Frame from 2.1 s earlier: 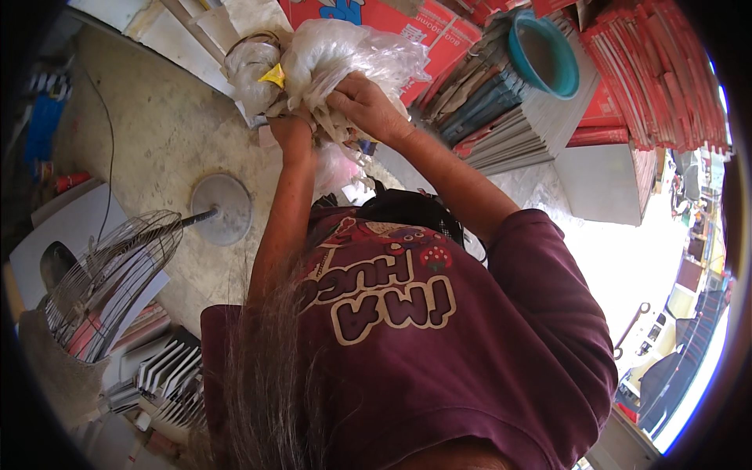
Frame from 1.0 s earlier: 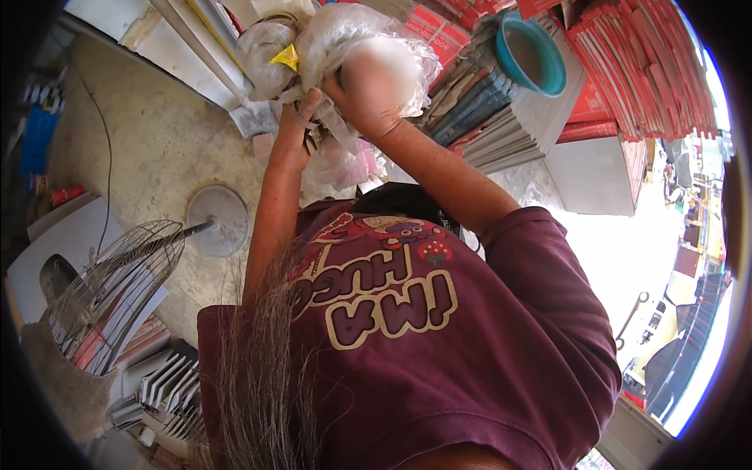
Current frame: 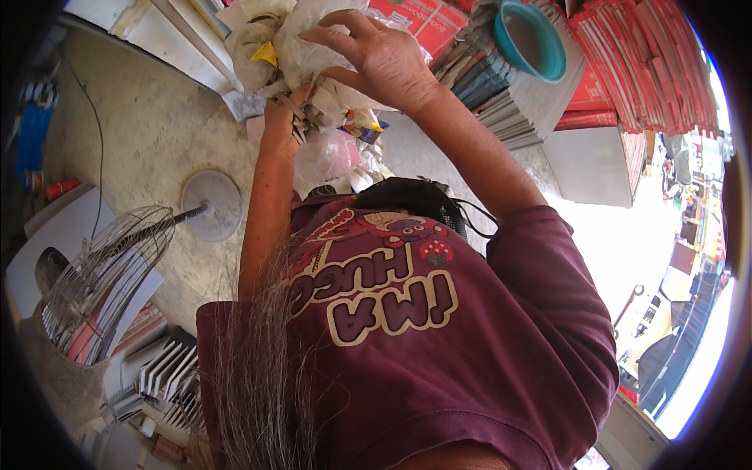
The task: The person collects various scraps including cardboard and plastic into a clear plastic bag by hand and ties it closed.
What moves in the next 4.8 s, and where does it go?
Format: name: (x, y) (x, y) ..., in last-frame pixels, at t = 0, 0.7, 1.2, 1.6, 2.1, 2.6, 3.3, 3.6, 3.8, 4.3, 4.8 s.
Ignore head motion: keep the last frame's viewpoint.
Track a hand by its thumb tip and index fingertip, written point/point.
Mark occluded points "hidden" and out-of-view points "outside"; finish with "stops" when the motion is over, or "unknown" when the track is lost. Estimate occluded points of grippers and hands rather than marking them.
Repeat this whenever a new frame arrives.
bundle of plastic and cardboard scraps: (300, 70) (319, 84) (330, 96) (326, 83) (324, 76) (278, 91) (232, 113) (266, 102) (279, 97) (304, 85) (296, 94)
clear plastic bag: (399, 41) (403, 37) (404, 44) (418, 45) (404, 52) (364, 45) (347, 72) (371, 57) (376, 47) (366, 36) (339, 59)
left hand: (308, 84)/(306, 73) (326, 97)/(328, 87) (324, 105)/(328, 96) (309, 101)/(309, 90) (309, 105)/(316, 101) (261, 115)/(276, 106) (222, 130)/(230, 119) (258, 112)/(263, 102) (277, 105)/(279, 96) (299, 92)/(305, 86) (294, 99)/(293, 100)
right hand: (334, 71)/(319, 40) (332, 88)/(340, 73) (328, 51)/(327, 54) (344, 50)/(353, 42) (349, 99)/(347, 77) (325, 99)/(316, 75) (406, 58)/(403, 52) (430, 47)/(423, 36) (431, 38)/(423, 22) (373, 51)/(364, 41) (329, 53)/(327, 52)

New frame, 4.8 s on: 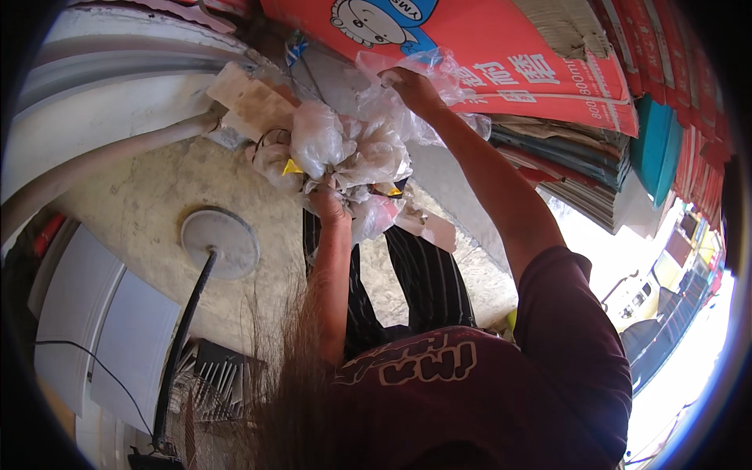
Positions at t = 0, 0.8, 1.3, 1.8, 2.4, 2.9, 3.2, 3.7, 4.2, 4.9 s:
bundle of plastic and cardboard scraps: (329, 153) (313, 140) (309, 141) (319, 145) (319, 138) (396, 159) (555, 302) (531, 368) (430, 413) outside
clear plastic bag: (405, 96) (337, 96) (323, 95) (340, 89) (408, 97) (600, 161) (672, 266) (658, 357) (608, 460) (578, 396)
blue and green wrapper: (295, 47) (295, 47) (296, 47) (313, 43) (362, 131) (511, 215) (613, 340) (566, 451) (420, 410) outside
left hand: (329, 169)/(324, 159) (322, 156)/(313, 154) (319, 162)/(313, 157) (309, 160)/(309, 159) (333, 152)/(322, 140) (429, 209)/(404, 166) (533, 362)/(521, 283) (490, 396)/(488, 359) (342, 464)/(349, 430) outside
right hand: (388, 83)/(382, 76) (318, 53)/(318, 54) (305, 47)/(303, 47) (339, 46)/(335, 46) (393, 179)/(380, 163) (505, 242)/(520, 197) (570, 333)/(619, 333) (535, 430)/(574, 450) outside (615, 398)/(649, 356)

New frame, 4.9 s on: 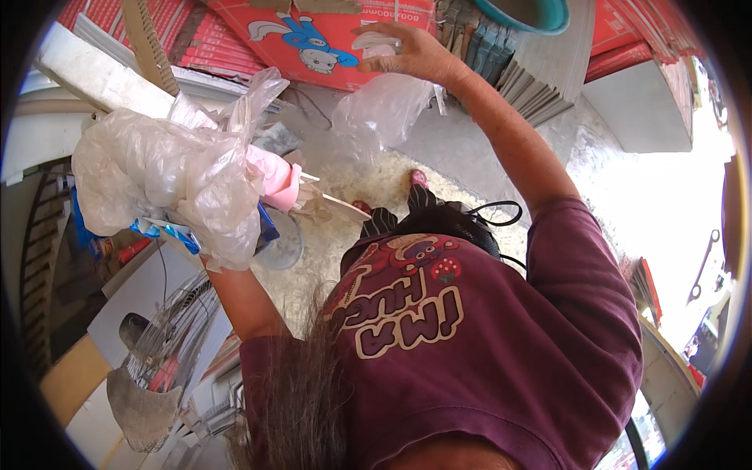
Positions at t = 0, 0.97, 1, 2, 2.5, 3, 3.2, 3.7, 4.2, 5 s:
bundle of plastic and cardboard scraps: (176, 176) (215, 170) (220, 166) (261, 136) (301, 134) (304, 126) (303, 126) (307, 134) (316, 139) (250, 131)
clear plastic bag: (378, 112) (359, 109) (358, 110) (361, 119) (368, 147) (383, 85) (386, 81) (384, 89) (351, 83) (280, 102)
blue and green wrapper: (167, 231) (211, 233) (217, 225) (264, 138) hidden hidden hidden hidden hidden (227, 163)
left hand: (186, 193)/(195, 174) (196, 198)/(205, 182) (196, 195)/(206, 180) (236, 156)/(231, 141) (277, 118)/(272, 109) (279, 119)/(283, 111) (279, 137)/(283, 117) (256, 158)/(281, 124) (269, 139)/(278, 122) (205, 143)/(221, 126)
right hand: (363, 69)/(358, 35) (330, 66)/(305, 63) (330, 66)/(305, 62) (325, 39)/(336, 22) (265, 147)/(264, 128) (298, 145)/(263, 140) (290, 140)/(249, 129) (289, 134)/(245, 109) (272, 161)/(223, 131) (364, 118)/(353, 97)

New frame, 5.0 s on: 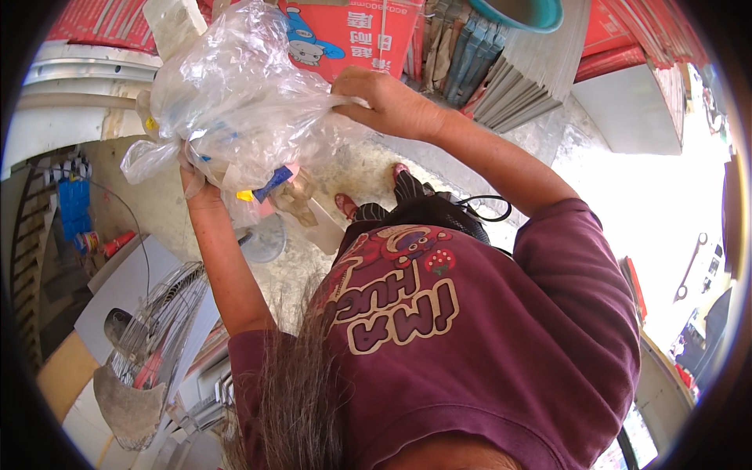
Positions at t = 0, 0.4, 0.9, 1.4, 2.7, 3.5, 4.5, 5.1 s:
bundle of plastic and cardboard scraps: (229, 123) (229, 125) (224, 125) hidden (208, 169) (305, 157) hidden hidden
clear plastic bag: (259, 94) (302, 115) (281, 109) (266, 103) (300, 140) (204, 194) (247, 212) (261, 198)
blue and green wrapper: (206, 155) (218, 140) (210, 138) hidden (194, 219) (274, 220) hidden hidden
right hand: (342, 111)/(332, 90) (347, 105)/(334, 67) (308, 121)/(279, 23) (307, 96)/(302, 77) (333, 126)/(320, 135) (298, 104)/(291, 87) (295, 120)/(291, 112) (313, 115)/(311, 109)

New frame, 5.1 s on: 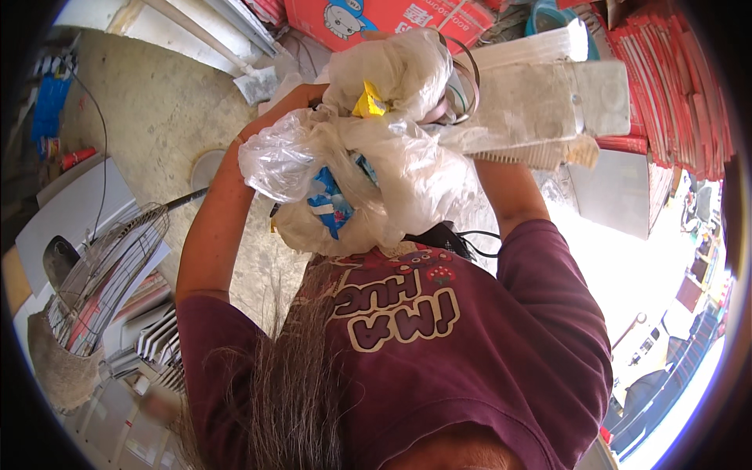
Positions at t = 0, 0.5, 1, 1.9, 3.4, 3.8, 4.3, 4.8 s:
bundle of plastic and cardboard scraps: hidden (345, 124) (361, 146) (350, 157) (301, 138) (306, 138) (322, 149) (321, 150)
clear plastic bag: (280, 159) (252, 107) (267, 111) (282, 100) (342, 118) (353, 120) (354, 112) (332, 100)
blue and green wrapper: hidden (345, 160) (362, 175) (361, 170) (317, 141) (324, 146) (336, 163) (335, 164)
right hand: (379, 92)/(372, 84) (464, 119)/(463, 119) (315, 101)/(341, 85) (283, 88)/(281, 87) (324, 98)/(338, 80) (328, 95)/(325, 67) (343, 95)/(333, 80) (346, 118)/(357, 110)

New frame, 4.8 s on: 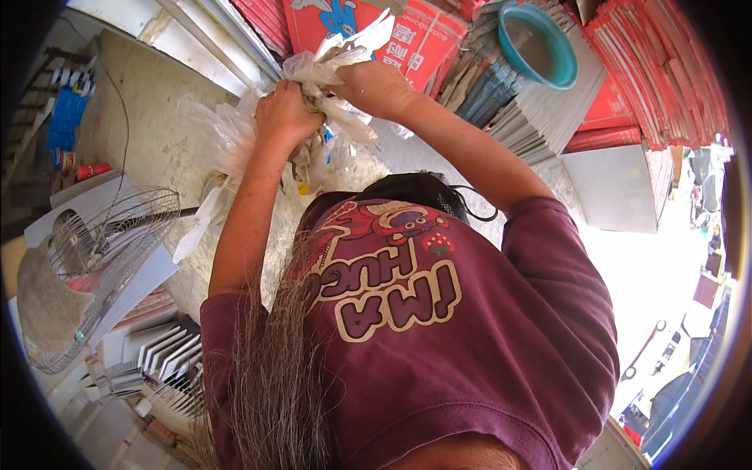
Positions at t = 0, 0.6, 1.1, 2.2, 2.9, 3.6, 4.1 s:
bundle of plastic and cardboard scraps: (315, 123) (319, 121) (317, 120) (310, 131) (280, 134) (290, 147) (293, 144)
clear plastic bag: (323, 82) (320, 61) (320, 79) (307, 80) (282, 76) (292, 90) (283, 102)
blue and green wrapper: (328, 139) (327, 138) (326, 137) (337, 138) (303, 140) (320, 152) (323, 151)
left hand: (318, 113)/(299, 88) (323, 123)/(309, 96) (317, 109)/(299, 90) (317, 115)/(289, 94) (260, 92)/(252, 76) (293, 112)/(283, 102) (268, 91)/(274, 89)
right hand: (333, 90)/(343, 89) (334, 46)/(341, 41) (327, 83)/(323, 74) (317, 85)/(316, 86) (285, 71)/(279, 78) (293, 84)/(293, 89) (292, 91)/(295, 92)

